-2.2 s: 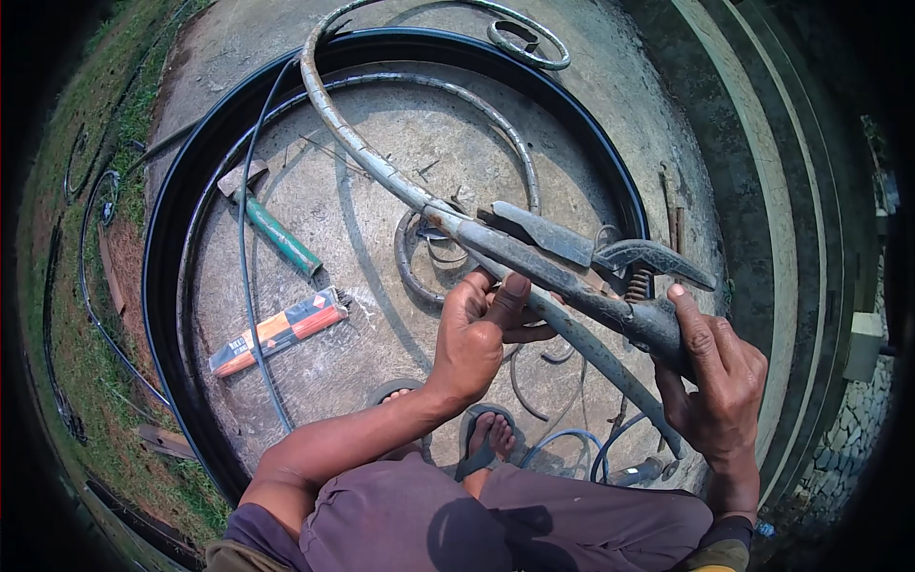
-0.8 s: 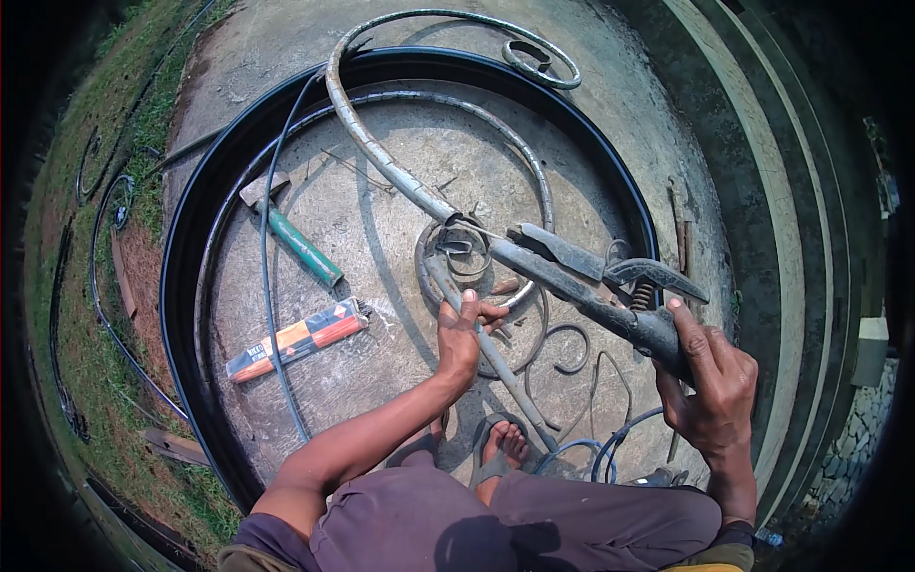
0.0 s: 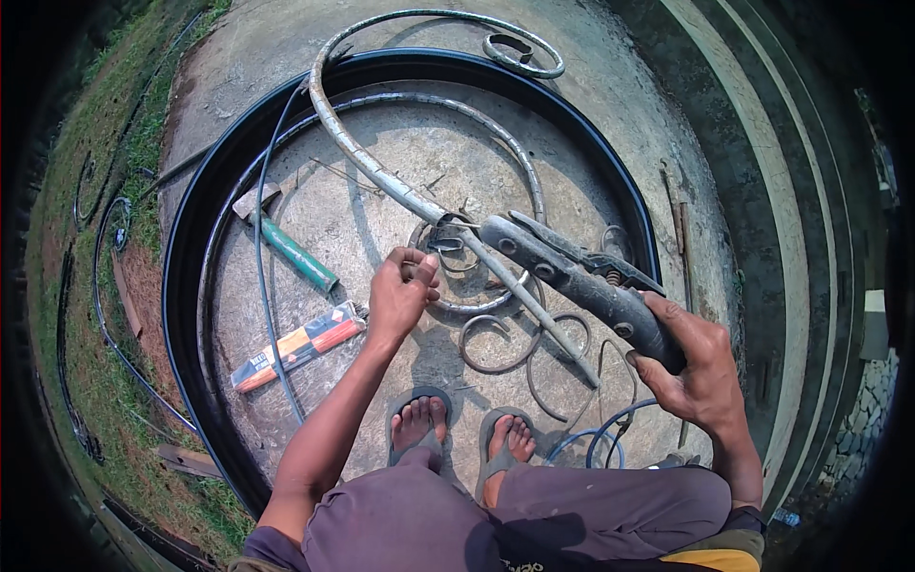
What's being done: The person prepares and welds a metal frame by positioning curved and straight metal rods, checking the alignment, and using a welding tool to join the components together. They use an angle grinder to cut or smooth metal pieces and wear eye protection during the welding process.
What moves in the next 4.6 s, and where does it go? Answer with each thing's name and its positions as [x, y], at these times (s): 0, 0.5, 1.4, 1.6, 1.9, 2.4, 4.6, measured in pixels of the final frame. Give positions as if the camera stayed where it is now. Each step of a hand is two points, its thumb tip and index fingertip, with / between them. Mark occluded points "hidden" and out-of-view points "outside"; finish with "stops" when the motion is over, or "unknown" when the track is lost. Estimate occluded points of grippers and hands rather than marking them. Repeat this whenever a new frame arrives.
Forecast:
welding electrode holder: [589, 286] [589, 285] [641, 294] [663, 289] [649, 291] [658, 366] [650, 412]
short grey metal pipe: [529, 303] [533, 307] [541, 325] [548, 330] [539, 329] [519, 378] [568, 420]
left hand: [427, 256]/[420, 260] [508, 276]/[497, 285] [546, 303]/[537, 294] [552, 305]/[543, 304] [530, 294]/[530, 308] [475, 334]/[465, 341] unknown
right hand: [643, 356]/[644, 284] [627, 359]/[634, 299] [686, 355]/[703, 303] [708, 343]/[728, 297] [685, 355]/[700, 309] [642, 383]/[644, 382] unknown

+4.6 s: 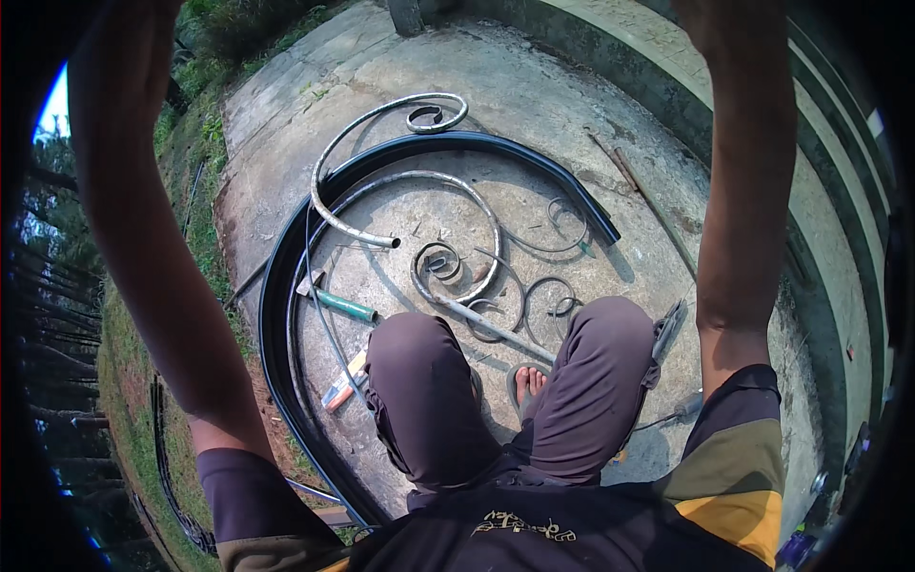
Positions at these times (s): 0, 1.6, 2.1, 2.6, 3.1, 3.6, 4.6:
short grey metal pipe: [493, 326] [493, 326] [493, 326] [500, 327] [500, 311] [479, 268] [462, 262]
right hand: outside [719, 526]/[696, 515] [703, 226]/[707, 215] [553, 366]/[559, 345] [564, 353]/[571, 339] [601, 318]/[600, 297] [608, 302]/[587, 271]

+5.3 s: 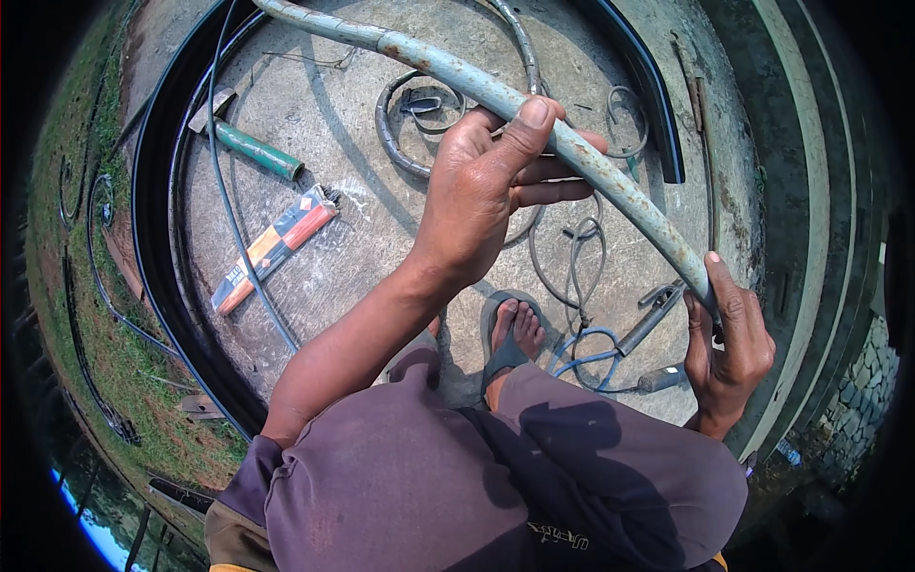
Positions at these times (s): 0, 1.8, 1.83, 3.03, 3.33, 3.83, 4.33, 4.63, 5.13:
welding electrode holder: [652, 315] [856, 172] [839, 150] [727, 36] [723, 30] [639, 49] [591, 65] [591, 63] [571, 62]
short grey metal pipe: [575, 146] [585, 144] [579, 143] [601, 174] [607, 173] [593, 166] [572, 153] stops
right hand: [699, 300]/[713, 255] [846, 259]/[868, 227] [838, 246]/[861, 211] [747, 217]/[744, 109] [740, 187]/[756, 97] [725, 182]/[701, 83] [708, 168]/[676, 78] [707, 169]/[673, 79] [708, 170]/[667, 78]

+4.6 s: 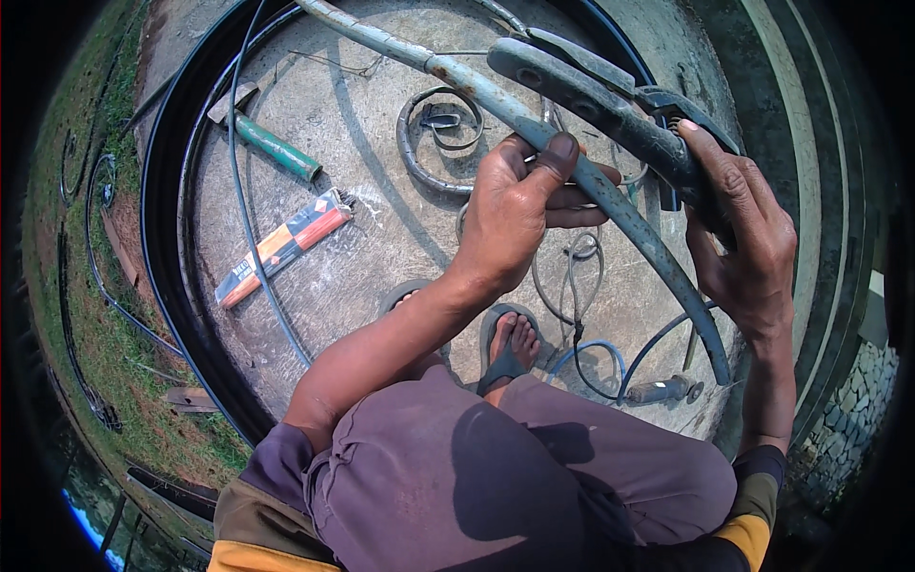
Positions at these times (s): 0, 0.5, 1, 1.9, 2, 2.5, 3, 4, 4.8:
welding electrode holder: [626, 122] [620, 121] [620, 120] [603, 124] [602, 124] [603, 128] [601, 130] [604, 134] [594, 133]
left hand: [566, 128]/[582, 153] [566, 126]/[587, 151] [566, 128]/[584, 148] [567, 132]/[587, 147] [567, 132]/[589, 151] [568, 139]/[586, 148] [567, 145]/[586, 145] [567, 147]/[583, 145] [560, 143]/[578, 154]
right hand: [703, 202]/[682, 128] [704, 204]/[678, 127] [705, 201]/[674, 122] [699, 201]/[667, 133] [699, 203]/[667, 132] [702, 206]/[670, 140] stops

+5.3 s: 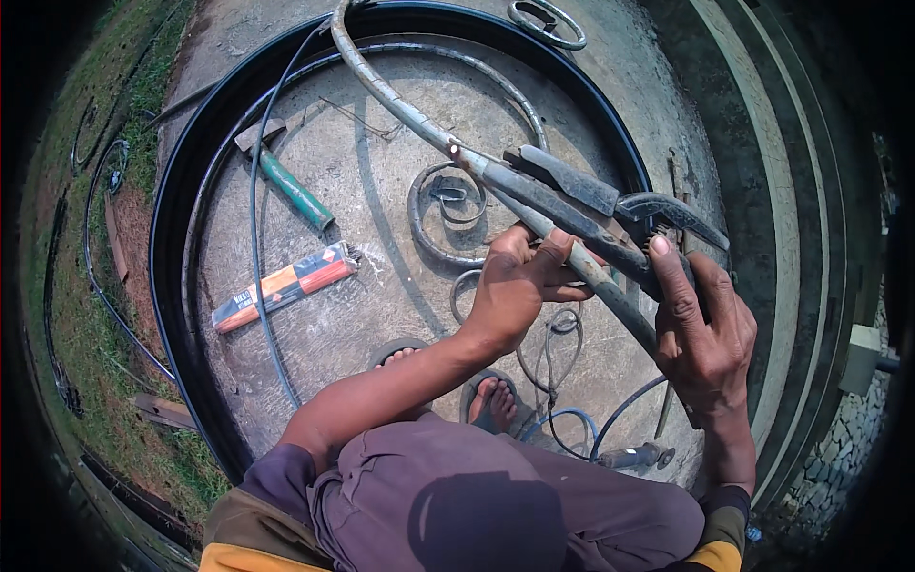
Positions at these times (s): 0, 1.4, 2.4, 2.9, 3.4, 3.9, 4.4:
welding electrode holder: [603, 222] [583, 228] [606, 214] [599, 227] [580, 238] stops
short grey metal pipe: [589, 269] [597, 274] [600, 277] [605, 291] stops
left hand: [566, 233]/[572, 237] [569, 228]/[590, 239] [581, 215]/[595, 249] [567, 208]/[604, 243] [549, 219]/[596, 225] [564, 209]/[598, 237] [565, 216]/[593, 236]
right hand: [675, 292]/[653, 243] [670, 292]/[635, 252] [685, 292]/[650, 247] [677, 303]/[644, 257] [658, 300]/[630, 254] stops

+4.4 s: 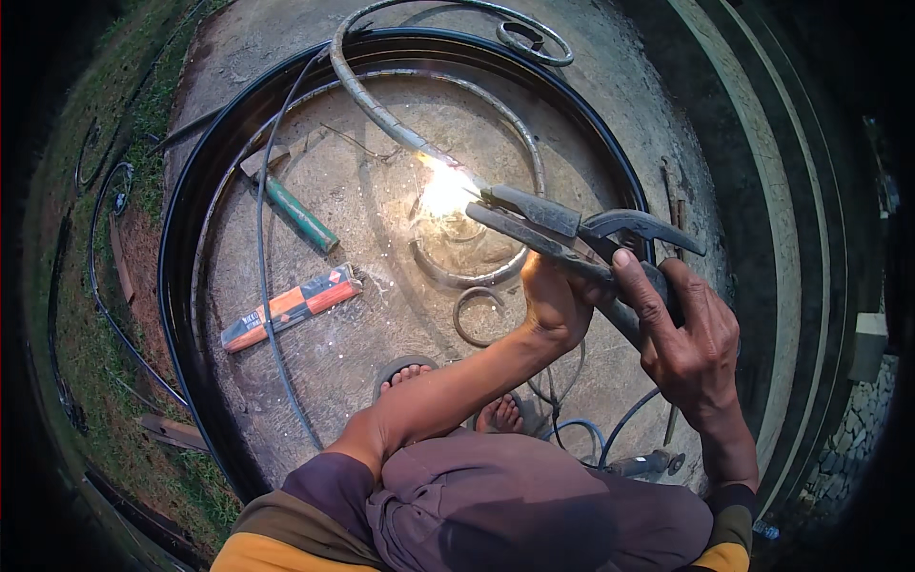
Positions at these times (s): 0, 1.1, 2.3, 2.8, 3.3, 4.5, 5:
welding electrode holder: [575, 246] [691, 253] [636, 335] stops
short grey metal pipe: [603, 300] [590, 291] [422, 306] [364, 281] [326, 271] [208, 301] [206, 405]
curved metal pipe with scroll end: [343, 29] [357, 60] [332, 75] [323, 78] [312, 78] [604, 59] [474, 50]
left hand: [557, 227]/[584, 244] [575, 240]/[579, 246] [400, 238]/[404, 235] [353, 213]/[360, 219] [322, 201]/[330, 213] [217, 299]/[213, 316] [210, 389]/[199, 392]
right hand: [645, 300]/[622, 256] [691, 292]/[703, 260] [641, 191]/[653, 180] [541, 83]/[567, 40] [537, 77]/[551, 55] [519, 168]/[541, 164] [429, 222]/[451, 212]

